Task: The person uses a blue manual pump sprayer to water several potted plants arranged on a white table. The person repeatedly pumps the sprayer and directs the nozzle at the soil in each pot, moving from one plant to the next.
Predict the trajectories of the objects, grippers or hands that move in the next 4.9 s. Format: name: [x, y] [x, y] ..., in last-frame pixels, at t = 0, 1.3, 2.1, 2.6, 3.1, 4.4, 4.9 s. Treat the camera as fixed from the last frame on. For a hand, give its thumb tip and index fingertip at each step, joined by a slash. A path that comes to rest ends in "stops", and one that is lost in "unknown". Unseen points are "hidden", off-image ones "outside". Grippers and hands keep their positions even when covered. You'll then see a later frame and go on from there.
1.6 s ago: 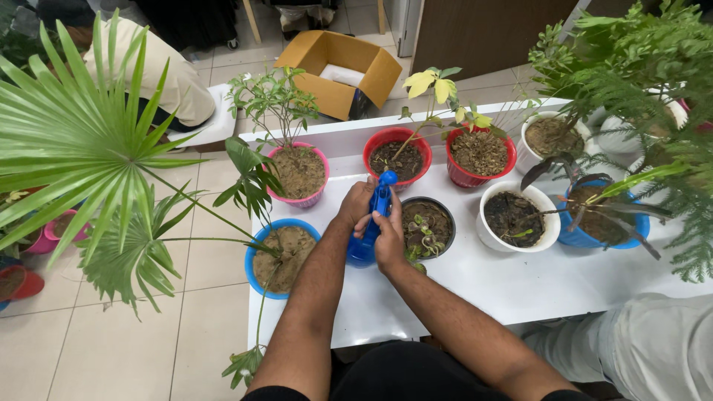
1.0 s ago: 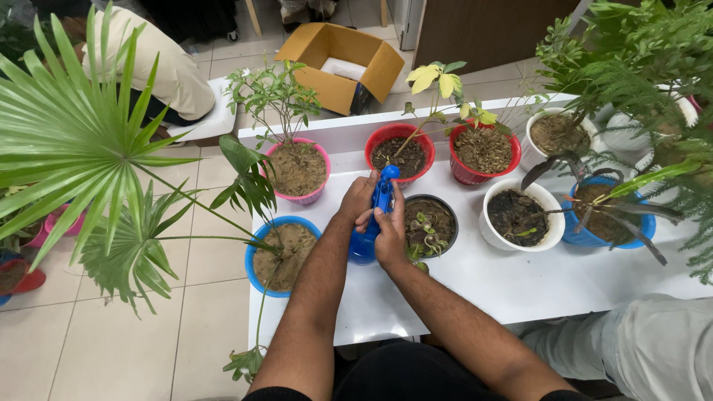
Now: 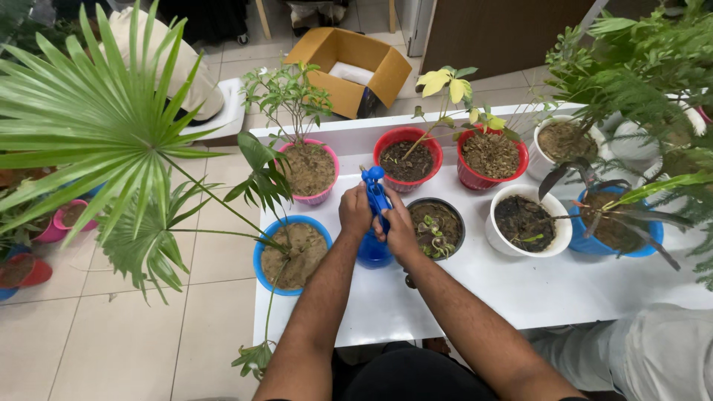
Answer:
blue pump sprayer: [377, 221] [383, 246] [349, 273] [349, 272] [355, 274] [364, 211] [356, 205]
left hand: [363, 181]/[371, 194] [366, 227]/[371, 219] [350, 271]/[338, 254] [348, 271]/[338, 254] [347, 272]/[339, 256] [364, 212]/[353, 186] [359, 198]/[348, 180]
right hand: [385, 210]/[378, 185] [394, 230]/[378, 222] [343, 264]/[329, 252] [342, 268]/[327, 252] [337, 270]/[327, 251] [371, 202]/[363, 188] [360, 185]/[347, 172]

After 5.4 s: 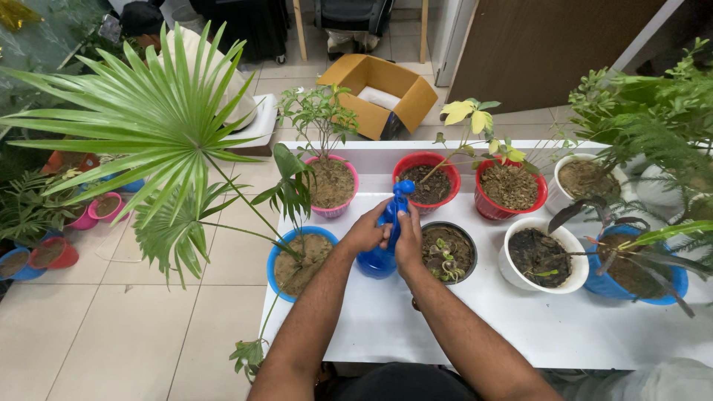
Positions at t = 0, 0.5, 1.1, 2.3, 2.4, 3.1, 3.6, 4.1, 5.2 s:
blue pump sprayer: [387, 232] [394, 237] [394, 233] [395, 233] [396, 232] [391, 230] [373, 236] [373, 237] [361, 280]
left hand: [390, 228]/[395, 199] [398, 231]/[416, 210] [397, 231]/[413, 207] [401, 227]/[414, 205] [401, 227]/[415, 204] [392, 228]/[393, 204] [375, 238]/[357, 218] [372, 237]/[355, 217] [349, 302]/[340, 293]
right hand: [401, 212]/[397, 200] [408, 223]/[416, 207] [409, 227]/[416, 203] [413, 224]/[420, 200] [411, 225]/[419, 200] [404, 219]/[401, 201] [382, 227]/[366, 213] [379, 229]/[363, 214] [343, 308]/[325, 277]

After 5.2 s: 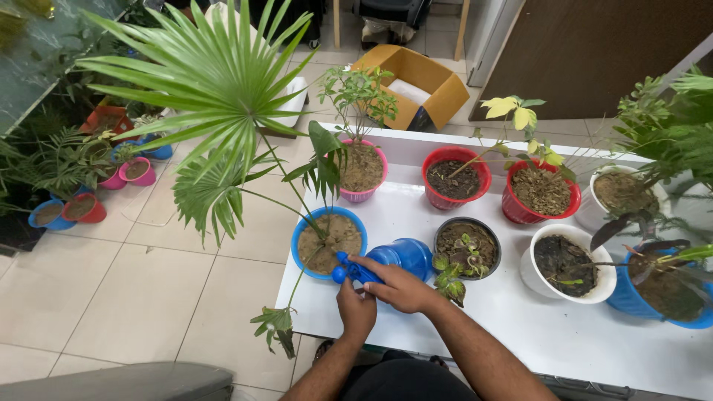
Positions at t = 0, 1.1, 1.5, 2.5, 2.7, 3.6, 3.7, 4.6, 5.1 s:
blue pump sprayer: [384, 264] [395, 260] [395, 263] [391, 266] [391, 266] [401, 239] [400, 237] [394, 230] [394, 232]
left hand: [369, 285]/[360, 275] [403, 245]/[396, 232] [403, 253]/[399, 243] [393, 257]/[387, 243] [394, 257]/[386, 242] [407, 216]/[398, 217] [404, 208]/[400, 215] [396, 201]/[394, 205] [395, 203]/[394, 205]
right hand: [366, 288]/[351, 257] [408, 246]/[390, 226] [406, 258]/[398, 232] [403, 271]/[383, 236] [403, 271]/[383, 237] [414, 224]/[401, 205] [411, 213]/[397, 196] [401, 209]/[391, 187] [400, 213]/[391, 190]

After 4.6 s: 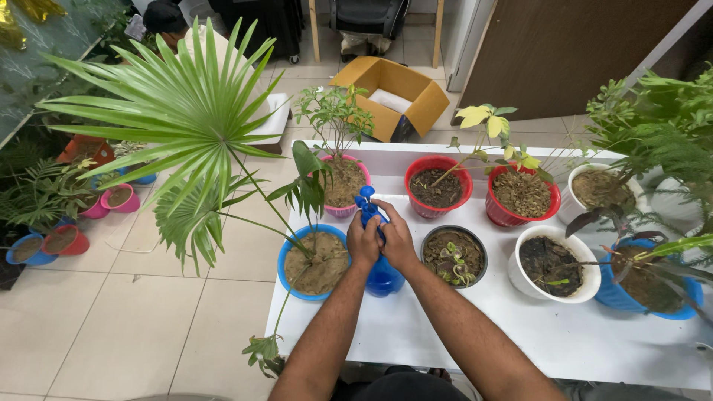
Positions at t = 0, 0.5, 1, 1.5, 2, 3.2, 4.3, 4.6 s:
blue pump sprayer: [378, 245] [378, 247] [379, 248] [400, 239] [396, 237] [407, 229] stops
left hand: [376, 216]/[375, 220] [376, 218]/[376, 220] [383, 223]/[380, 226] [414, 223]/[419, 218] [418, 219]/[420, 220] [431, 199]/[425, 213] [434, 208]/[423, 216] [433, 207]/[422, 216]
right hand: [382, 224]/[370, 203] [381, 227]/[370, 206] [387, 231]/[378, 209] [410, 233]/[425, 212] [402, 235]/[420, 210] [419, 214]/[432, 194] [415, 220]/[431, 194] [415, 219]/[432, 194]

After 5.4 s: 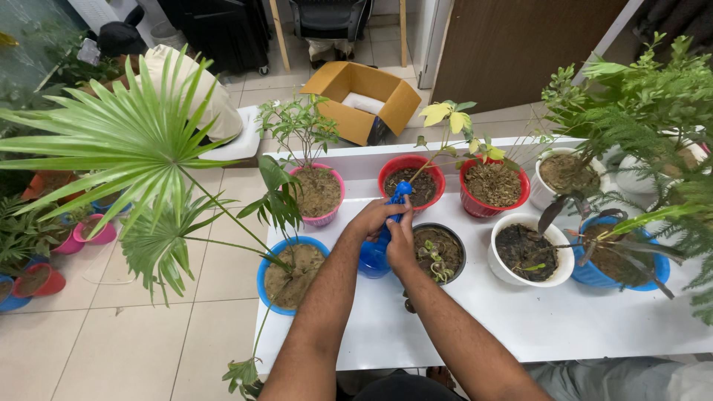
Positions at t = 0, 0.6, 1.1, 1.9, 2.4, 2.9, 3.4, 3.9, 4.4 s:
blue pump sprayer: [383, 233] [382, 232] [359, 239] [362, 242] [368, 287] [364, 286] [365, 287] [377, 278] [371, 259]
left hand: [405, 206]/[401, 213] [398, 202]/[397, 210] [353, 211]/[357, 219] [360, 214]/[358, 220] [346, 256]/[353, 258] [342, 255]/[351, 256] [350, 254]/[352, 256] [383, 238]/[386, 254] [380, 230]/[383, 240]
right hand: [391, 222]/[404, 193] [387, 223]/[395, 194] [359, 230]/[344, 213] [367, 240]/[353, 215] [361, 278]/[338, 260] [357, 280]/[335, 260] [363, 279]/[341, 257] [382, 263]/[379, 240] [372, 252]/[377, 225]

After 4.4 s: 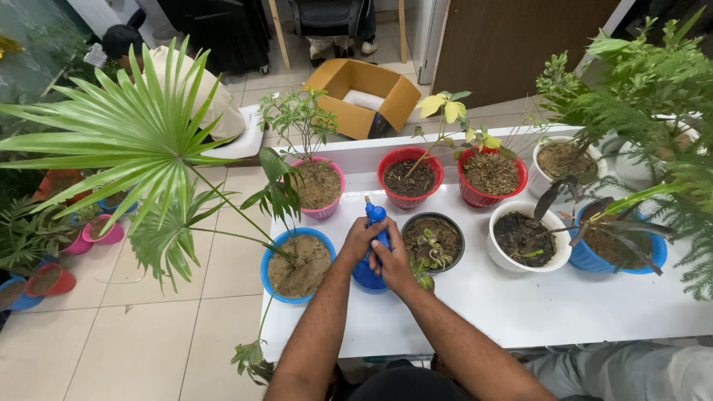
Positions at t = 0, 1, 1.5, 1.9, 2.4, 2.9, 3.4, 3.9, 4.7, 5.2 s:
blue pump sprayer: [373, 250] [384, 244] [384, 240] [384, 240] [374, 243] [366, 246] [364, 244] [364, 244] [375, 255] [387, 248]
left hand: [382, 221]/[385, 232] [404, 208]/[399, 227] [404, 203]/[400, 223] [401, 200]/[397, 224] [368, 206]/[370, 225] [349, 209]/[359, 225] [349, 207]/[357, 223] [350, 206]/[356, 224] [386, 223]/[387, 233] [408, 223]/[407, 233]
right hand: [375, 242]/[379, 216] [396, 231]/[398, 207] [395, 226]/[396, 203] [393, 224]/[393, 203] [379, 225]/[362, 212] [363, 229]/[345, 213] [361, 227]/[343, 211] [361, 225]/[345, 210] [378, 245]/[382, 222] [395, 243]/[404, 217]

